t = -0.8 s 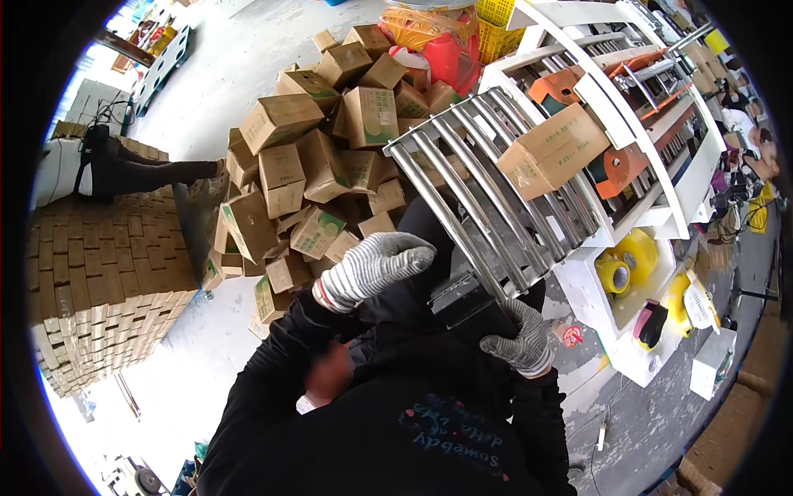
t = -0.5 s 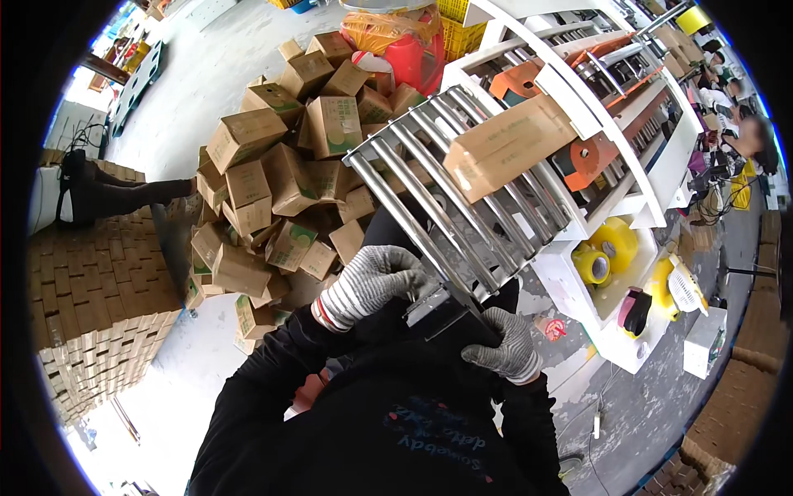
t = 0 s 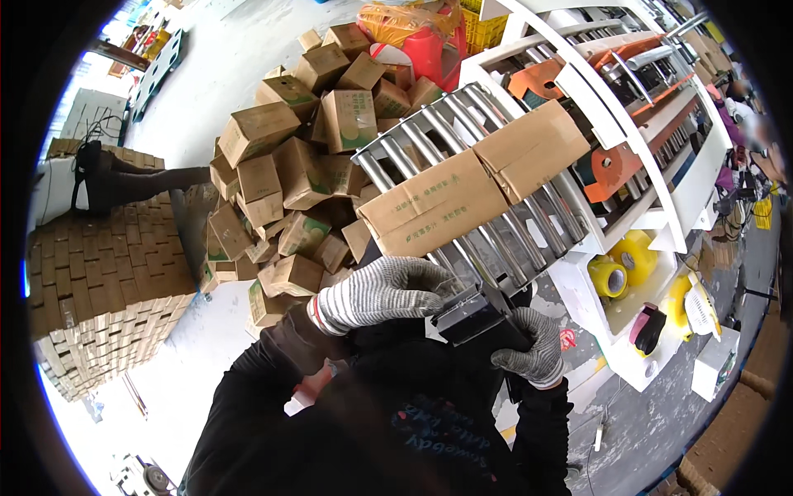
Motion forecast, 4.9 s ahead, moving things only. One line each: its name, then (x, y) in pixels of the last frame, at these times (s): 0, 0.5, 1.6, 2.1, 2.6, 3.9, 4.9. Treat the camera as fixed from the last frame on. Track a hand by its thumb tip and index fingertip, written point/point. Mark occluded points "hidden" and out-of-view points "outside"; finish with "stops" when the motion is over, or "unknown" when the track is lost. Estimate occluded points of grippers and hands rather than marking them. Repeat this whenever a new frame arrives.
black handheld tape dispenser: (481, 324) (458, 296) (489, 323) (466, 278) (445, 309) (577, 239) (462, 338)
brown cardboard box: (434, 206) (434, 206) (441, 224) (441, 216) (207, 210) hidden hidden
brown cardboard box: (532, 150) (532, 150) (532, 150) (532, 150) (532, 150) (514, 171) (411, 270)
left hand: (436, 301)/(449, 282) (385, 200)/(394, 203) (435, 230)/(426, 172) (450, 245)/(436, 178) (229, 224)/(182, 198) (481, 153)/(469, 157) (383, 319)/(379, 245)
right hand: (489, 358)/(506, 335) (463, 339)/(488, 320) (493, 343)/(504, 332) (470, 275)/(491, 278) (437, 339)/(445, 310) (587, 253)/(589, 254) (465, 357)/(478, 350)

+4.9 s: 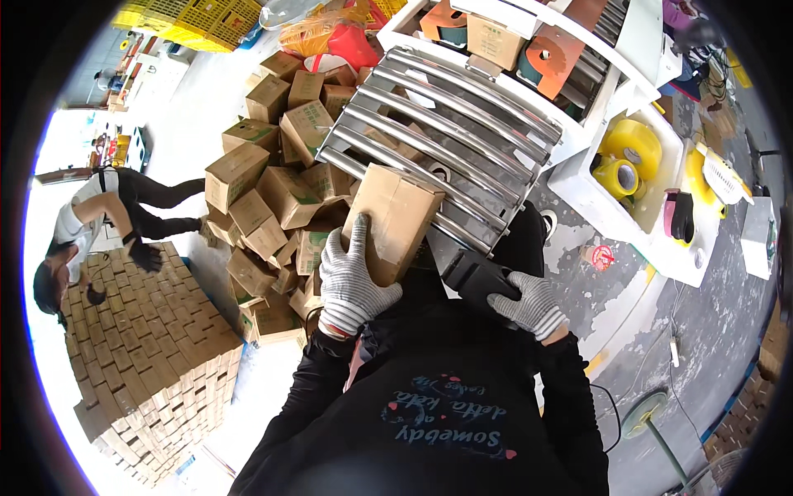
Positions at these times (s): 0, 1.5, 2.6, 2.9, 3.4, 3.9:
black handheld tape dispenser: (480, 280) (454, 244) (469, 223) (463, 262) (455, 237) (431, 254)
brown cardboard box: (390, 223) (222, 289) hidden hidden hidden hidden
brown cardboard box: (494, 41) (494, 41) (405, 171) (384, 210) (387, 193) (205, 265)
left hand: (393, 285)/(360, 215) (417, 198)/(425, 193) (420, 236)/(380, 153) (396, 263)/(355, 188) (412, 227)/(358, 179) (244, 257)/(198, 249)
right hand: (488, 298)/(503, 288) (476, 279)/(475, 235) (488, 239)/(496, 222) (481, 277)/(494, 257) (457, 241)/(484, 233) (444, 277)/(453, 255)

